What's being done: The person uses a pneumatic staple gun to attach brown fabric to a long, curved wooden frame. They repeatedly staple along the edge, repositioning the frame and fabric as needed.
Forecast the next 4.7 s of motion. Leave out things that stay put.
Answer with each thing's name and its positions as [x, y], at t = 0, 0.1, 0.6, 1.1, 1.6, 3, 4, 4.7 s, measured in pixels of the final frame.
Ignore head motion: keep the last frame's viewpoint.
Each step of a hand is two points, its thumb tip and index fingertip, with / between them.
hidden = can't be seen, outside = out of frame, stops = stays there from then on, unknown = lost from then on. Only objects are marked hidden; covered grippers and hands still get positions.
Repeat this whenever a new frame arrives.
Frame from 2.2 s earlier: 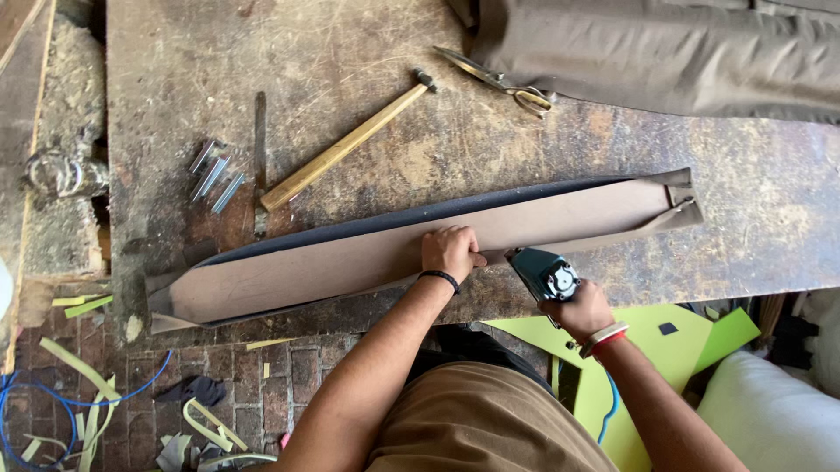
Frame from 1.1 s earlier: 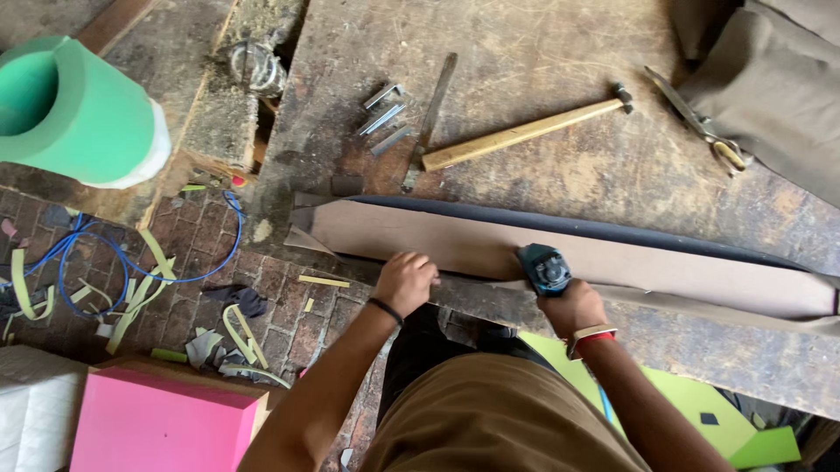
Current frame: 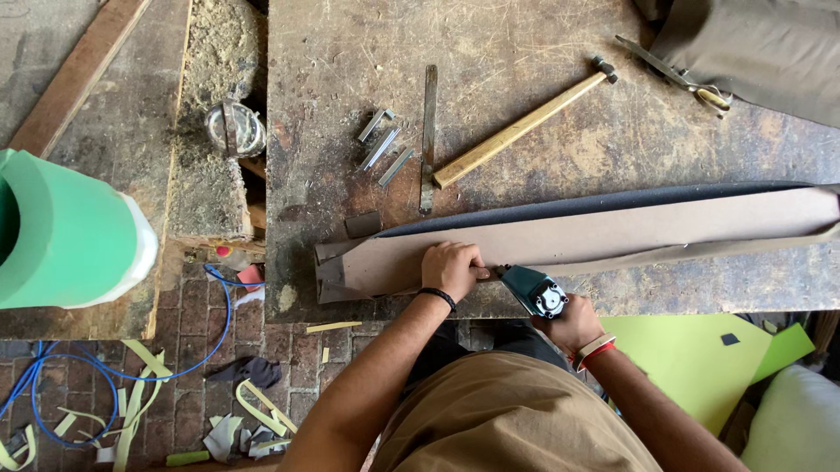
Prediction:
blue pneumatic staple gun: [535, 294] [535, 293] [599, 303] [721, 299] [753, 258] [787, 257] [787, 257] [788, 207]
long wooden frame wrapped in brown fabric: [577, 237] [578, 237] [580, 237] [545, 244] [548, 255] [602, 252] [597, 238] [590, 239]
left hand: [485, 269]/[475, 269] [484, 269]/[474, 270] [476, 266]/[469, 263] [568, 203]/[558, 198] [563, 258]/[538, 254] [699, 181]/[693, 165] [698, 181]/[729, 133] [688, 170]/[732, 125]
right hand: [537, 322]/[550, 312] [537, 321]/[552, 313] [582, 327]/[598, 324] [693, 323]/[717, 287] [712, 278]/[730, 245] [748, 186]/[719, 181] [707, 176]/[689, 177] [736, 227]/[738, 224]

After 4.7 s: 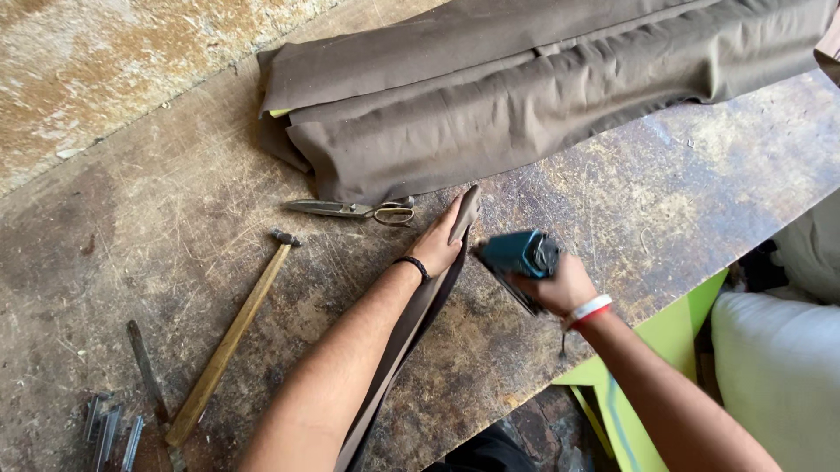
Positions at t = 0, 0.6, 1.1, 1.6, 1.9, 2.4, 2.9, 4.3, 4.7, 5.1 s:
blue pneumatic staple gun: [522, 262] [499, 242] [500, 251] [553, 281] [553, 281] [553, 281] [555, 281] [499, 268] [569, 277] [574, 284]
long wooden frame wrapped in brown fabric: [396, 361] [393, 361] [394, 363] [417, 370] [411, 360] [410, 358] [400, 357] [392, 360] [429, 351] [428, 352]
left hand: [456, 239]/[462, 187] [455, 249]/[456, 187] [445, 260]/[457, 187] [502, 228]/[488, 174] [447, 259]/[453, 231] [500, 241]/[496, 194] [460, 265]/[455, 211] [443, 278]/[448, 204] [486, 251]/[482, 193] [451, 274]/[455, 247]
right hand: [513, 281]/[522, 268] [494, 257]/[526, 262] [492, 269]/[514, 269] [487, 266]/[476, 273] [491, 245]/[473, 250] [489, 256]/[474, 253] [501, 277]/[521, 266] [497, 292]/[513, 289] [538, 288]/[552, 252] [503, 257]/[483, 262]

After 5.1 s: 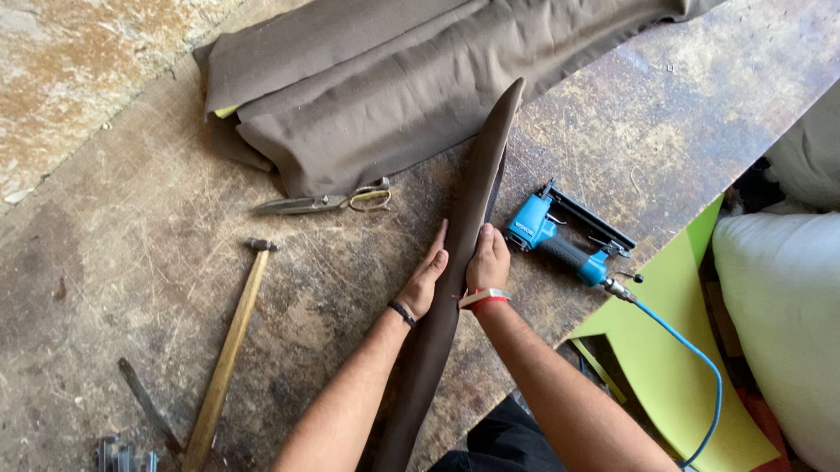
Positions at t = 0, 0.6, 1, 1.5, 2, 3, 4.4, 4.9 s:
blue pneumatic staple gun: [567, 240] [567, 240] [567, 240] [534, 224] [504, 228] [568, 284] [563, 243] [583, 259]
long wooden frame wrapped in brown fabric: [433, 334] [442, 329] [429, 335] [421, 324] [418, 325] [392, 344] [395, 334] [454, 345]
left hand: [442, 251]/[442, 223] [509, 204]/[491, 157] [466, 242]/[454, 192] [460, 238]/[449, 184] [458, 247]/[447, 184] [515, 302]/[502, 243] [376, 313]/[361, 304] [461, 341]/[452, 320]
right hand: [493, 224]/[474, 233] [497, 221]/[482, 222] [486, 234]/[492, 233] [525, 238]/[538, 230] [500, 247]/[520, 238] [564, 270]/[535, 263] [542, 262]/[553, 220] [507, 249]/[493, 265]

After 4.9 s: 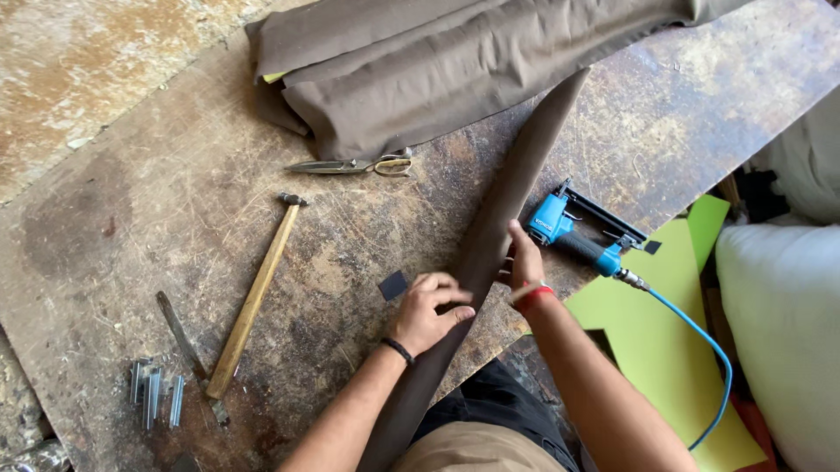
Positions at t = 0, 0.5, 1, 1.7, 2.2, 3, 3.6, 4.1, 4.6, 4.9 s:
blue pneumatic staple gun: [583, 233] [583, 233] [583, 233] [576, 226] [534, 211] [568, 223] [575, 229] stops
long wooden frame wrapped in brown fabric: [459, 304] [461, 288] [469, 275] [446, 282] [448, 277] [452, 284] [454, 284] [455, 281] [464, 265] [483, 253]
left hand: [465, 305]/[459, 287] [467, 278]/[461, 242] [528, 224]/[517, 176] [479, 238]/[478, 185] [474, 235]/[478, 184] [476, 251]/[479, 186] [475, 250]/[479, 187] [473, 252]/[479, 189] [481, 233]/[488, 176] [522, 206]/[506, 166]
right hand: [514, 226]/[501, 241] [519, 226]/[502, 230] [513, 232]/[501, 233] [543, 249]/[571, 191] [523, 225]/[540, 215] [539, 243]/[552, 202] outside outside [504, 254]/[493, 253] [510, 237]/[492, 249]

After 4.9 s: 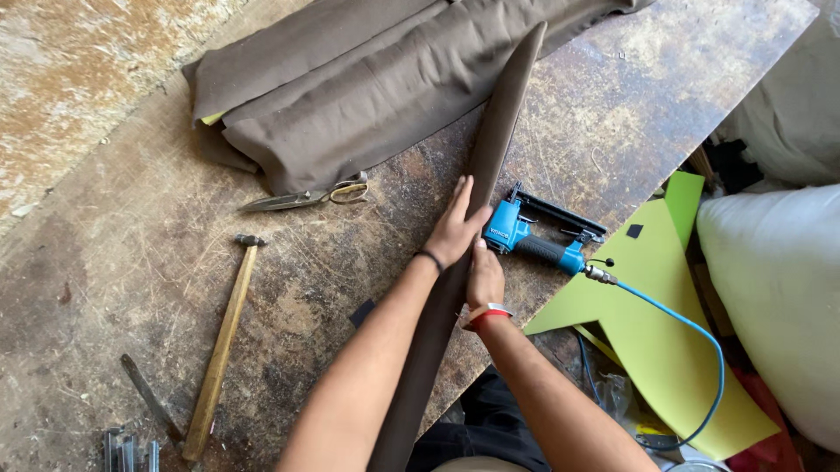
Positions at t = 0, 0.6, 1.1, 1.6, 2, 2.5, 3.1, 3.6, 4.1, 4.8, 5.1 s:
blue pneumatic staple gun: [541, 235] [541, 235] [541, 235] [522, 224] [506, 223] [495, 252] [562, 229] [562, 229] [562, 229] [560, 224] [546, 217]
long wooden frame wrapped in brown fabric: [454, 269] [464, 250] [458, 252] [444, 257] [445, 254] [450, 251] [471, 220] [477, 233] [484, 227] [470, 236] [465, 239]
left hand: [488, 214]/[468, 175] [464, 258]/[451, 215] [461, 261]/[448, 211] [452, 253]/[446, 199] [450, 250]/[445, 199] [451, 267]/[447, 198] [481, 229]/[469, 177] [447, 279]/[447, 248] [497, 237]/[486, 193] [470, 265]/[465, 213] [464, 255]/[458, 206]
right hand: [482, 246]/[467, 260] [483, 249]/[466, 249] [474, 237]/[464, 244] [516, 247]/[532, 227] [501, 238]/[519, 234] [494, 268]/[521, 268] [493, 243]/[489, 243] [497, 245]/[480, 253] [492, 242]/[478, 242] [525, 243]/[548, 193] [533, 231]/[550, 193]

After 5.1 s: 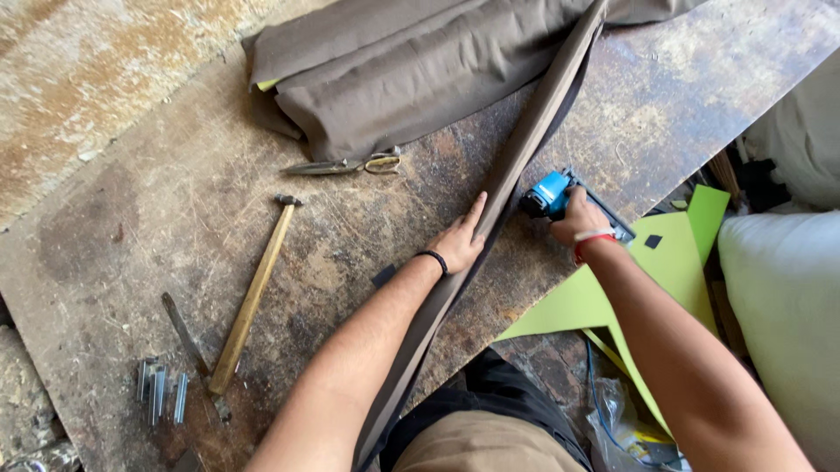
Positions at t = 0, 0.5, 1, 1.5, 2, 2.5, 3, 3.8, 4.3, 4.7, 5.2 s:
blue pneumatic staple gun: [567, 206] [532, 222] [529, 227] [522, 239] [591, 214] [595, 215] [595, 215] [595, 215] [595, 215] [592, 216] [567, 201]
long wooden frame wrapped in brown fabric: [486, 223] [483, 221] [486, 218] [484, 223] [498, 205] [489, 198] [500, 151] [498, 163] [509, 153] [502, 155] [495, 151]
left hand: [484, 238]/[482, 191] [478, 239]/[478, 192] [478, 244]/[478, 192] [468, 260]/[470, 192] [482, 230]/[487, 181] [460, 272]/[458, 212] [484, 218]/[475, 162] [467, 201]/[471, 173] [496, 201]/[490, 154] [486, 209]/[477, 155] [473, 210]/[477, 156]
right hand: [552, 221]/[572, 186] [532, 240]/[546, 238] [528, 248]/[539, 240] [521, 259]/[537, 257] [545, 226]/[556, 197] [481, 182]/[511, 162] [493, 131]/[510, 122] [501, 207]/[484, 212] [505, 217]/[492, 212] [541, 229]/[563, 215] [556, 226]/[575, 196]

